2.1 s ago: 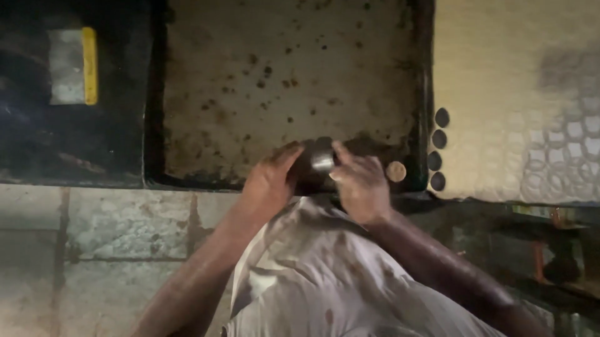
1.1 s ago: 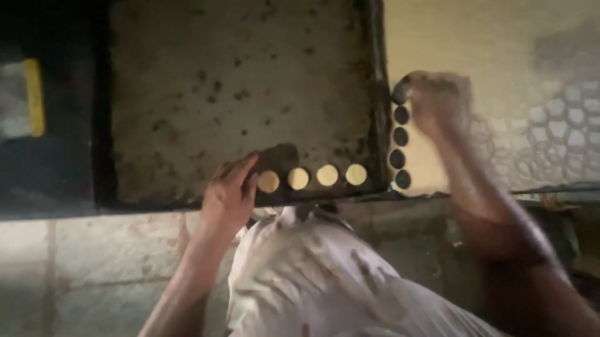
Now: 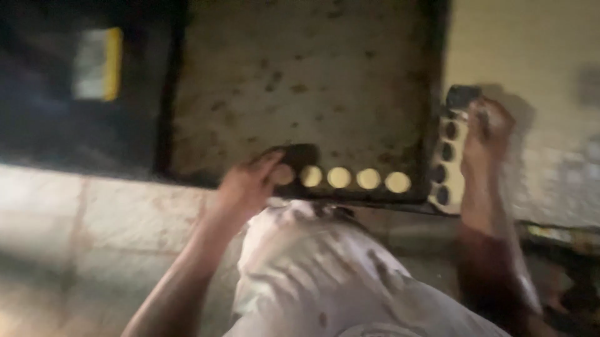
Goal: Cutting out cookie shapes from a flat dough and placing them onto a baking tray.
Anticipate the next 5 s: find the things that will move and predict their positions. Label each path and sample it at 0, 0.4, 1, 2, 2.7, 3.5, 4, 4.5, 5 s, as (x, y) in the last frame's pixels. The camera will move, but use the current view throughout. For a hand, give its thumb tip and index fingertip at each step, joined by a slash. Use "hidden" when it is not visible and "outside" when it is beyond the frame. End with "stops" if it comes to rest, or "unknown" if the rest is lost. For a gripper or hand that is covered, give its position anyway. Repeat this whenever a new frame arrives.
metal round cookie cutter: (462, 97) (440, 88) (327, 160) (465, 50) (338, 151) (460, 52) (432, 42) (330, 147) (278, 141)
round dough cookie: hidden hidden (313, 164) (265, 190) stops
round dough cookie: hidden hidden hidden hidden (327, 156) (218, 185) (234, 196) stops
round dough cookie: hidden hidden hidden hidden hidden hidden hidden (313, 159) (140, 229)
left hand: (270, 177)/(277, 152) (255, 167)/(252, 146) (251, 172)/(251, 149) (242, 165)/(241, 145) (224, 180)/(221, 160) (203, 187)/(202, 165) (197, 180)/(192, 167) (197, 183)/(192, 168) (183, 198)/(180, 177)
right hand: (463, 108)/(460, 107) (449, 84)/(448, 77) (340, 160)/(339, 159) (474, 55)/(470, 50) (355, 146)/(350, 144) (469, 67)/(461, 52) (440, 48)/(434, 43) (342, 138)/(338, 137) (298, 149)/(295, 149)

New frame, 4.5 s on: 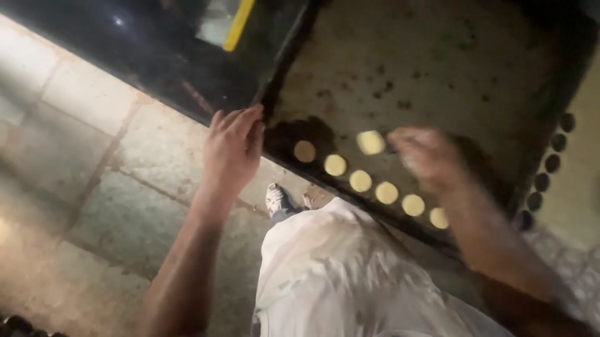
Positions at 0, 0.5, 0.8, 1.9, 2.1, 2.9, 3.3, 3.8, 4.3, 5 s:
metal round cookie cutter: (382, 142) (339, 116) (505, 117) (430, 145) (404, 155) (491, 67) (493, 32) (453, 117) (457, 117) (482, 17)
round dough cookie: (370, 142) (210, 130) (232, 129) (244, 105) stops
round dough cookie: hidden hidden hidden (419, 143) (415, 145) (397, 154) (382, 185) stops
round dough cookie: hidden hidden hidden hidden hidden hidden hidden (444, 114) (402, 129) (391, 152)
left hand: (255, 122)/(255, 106) (236, 132)/(242, 110) (244, 123)/(249, 108) (368, 151)/(380, 129) (382, 162)/(401, 134) (387, 172)/(398, 139) (391, 172)/(401, 140) (392, 144)/(402, 117) (391, 143)/(407, 112) (368, 151)/(371, 118)
right hand: (399, 137)/(393, 136) (356, 130)/(352, 129) (518, 123)/(513, 116) (441, 152)/(436, 155) (419, 170)/(421, 166) (494, 78)/(492, 71) (495, 40)/(492, 39) (465, 118)/(461, 118) (466, 125)/(463, 125) (490, 29)/(488, 21)

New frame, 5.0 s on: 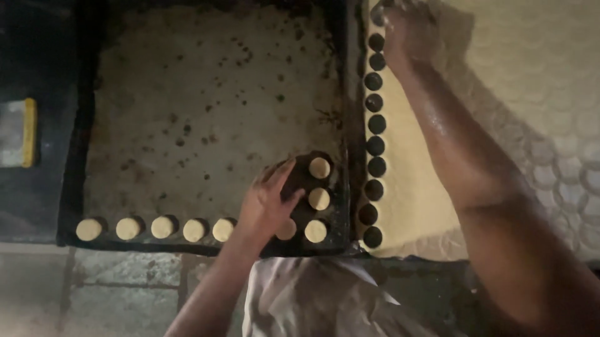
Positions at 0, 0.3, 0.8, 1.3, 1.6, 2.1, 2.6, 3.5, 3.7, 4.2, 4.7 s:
metal round cookie cutter: (380, 13) (392, 15) (392, 117) (415, 142) (416, 122) (438, 104) (438, 111) (418, 71) (397, 20) outside (371, 81)
round dough cookie: hidden hidden hidden hidden hidden (325, 169) (328, 158) (329, 147) stops
left hand: (302, 189)/(293, 156) (298, 191)/(291, 159) (308, 152)/(309, 131) (329, 105)/(326, 83) (332, 118)/(329, 90) (325, 166)/(322, 149) (323, 162)/(334, 136) (312, 158)/(321, 132) (294, 170)/(298, 145) (256, 180)/(254, 159) (318, 114)/(317, 88)
right hand: (392, 22)/(386, 15) (398, 20)/(395, 18) (406, 122)/(401, 118) (428, 146)/(423, 131) (430, 128)/(429, 121) (455, 107)/(448, 102) (452, 113)/(448, 105) (427, 73)/(422, 68) (410, 29)/(399, 24) outside (389, 84)/(381, 80)

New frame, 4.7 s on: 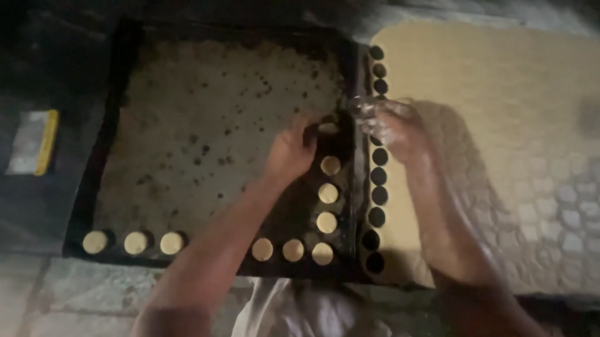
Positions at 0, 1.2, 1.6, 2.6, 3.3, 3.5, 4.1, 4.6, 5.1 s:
metal round cookie cutter: (360, 107) (451, 209) (431, 180) (393, 9) (384, 96) (397, 88) (400, 3) (381, 69) (396, 114)
round dough cookie: (328, 128) (364, 141) (347, 136) (318, 132) stops
round dough cookie: hidden hidden hidden (370, 3) (313, 95) (317, 92) (426, 146) stops
round dough cookie: hidden hidden hidden hidden hidden hidden hidden (369, 66) (303, 99)
left hand: (315, 137)/(313, 114) (359, 149)/(371, 125) (338, 150)/(356, 122) (297, 117)/(298, 93) (316, 118)/(324, 86) (316, 117)/(323, 89) (318, 125)/(325, 87) (315, 100)/(318, 74) (307, 109)/(312, 75)
right hand: (376, 109)/(369, 105) (464, 223)/(466, 211) (447, 182)/(437, 177) outside/(400, 1) (391, 99)/(388, 91) (405, 89)/(404, 81) (404, 7)/(402, 1) (390, 66)/(389, 67) (409, 121)/(410, 109)

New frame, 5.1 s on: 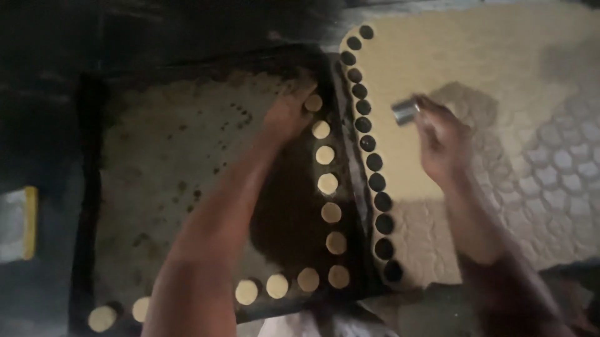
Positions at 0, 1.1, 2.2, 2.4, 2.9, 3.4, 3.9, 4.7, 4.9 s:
metal round cookie cutter: (405, 111) (444, 215) (461, 193) (467, 206) (474, 216) (476, 226) (460, 223) (432, 222) (409, 218)
round dough cookie: hidden (447, 215) hidden hidden hidden (329, 124) (278, 90) (321, 73) hidden
left hand: (313, 113)/(317, 79) (285, 137)/(277, 111) (418, 251)/(409, 239) (408, 242)/(405, 234) (413, 236)/(413, 234) (330, 122)/(326, 113) (280, 84)/(277, 75) (300, 123)/(306, 102) (299, 158)/(301, 138)
right hand: (419, 117)/(419, 105) (452, 239)/(447, 225) (478, 202)/(467, 200) (483, 213)/(470, 212) (492, 224)/(483, 230) (495, 231)/(482, 224) (478, 229)/(463, 220) (442, 234)/(437, 226) (420, 237)/(410, 223)

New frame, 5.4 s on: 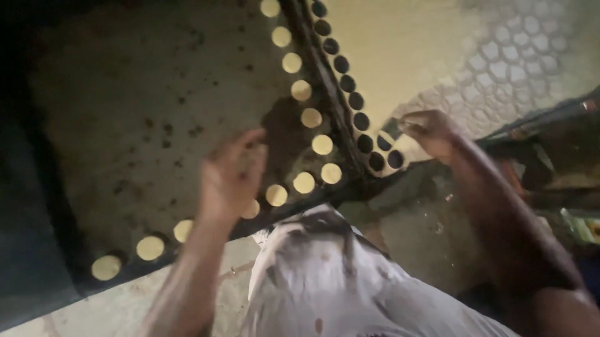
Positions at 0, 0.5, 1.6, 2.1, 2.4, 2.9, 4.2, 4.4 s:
metal round cookie cutter: (391, 130) (312, 149) (386, 117) (351, 141) (301, 148) (406, 96) (299, 149) (309, 138)
round dough cookie: (385, 139) hidden (294, 156) (312, 150) (312, 150) (312, 150) hidden hidden
round dough cookie: hidden hidden hidden (340, 140) (320, 147) (285, 159) (311, 155) (315, 155)
left hand: (263, 148)/(262, 132) (297, 169)/(297, 132) (301, 173)/(294, 142) (289, 162)/(282, 133) (279, 176)/(281, 135) (289, 173)/(282, 144) (286, 182)/(274, 141) (278, 176)/(274, 142)
right hand: (402, 132)/(397, 126) (334, 158)/(326, 151) (394, 130)/(386, 117) (361, 138)/(357, 137) (319, 147)/(312, 151) (422, 102)/(420, 90) (321, 153)/(320, 153) (327, 140)/(321, 139)

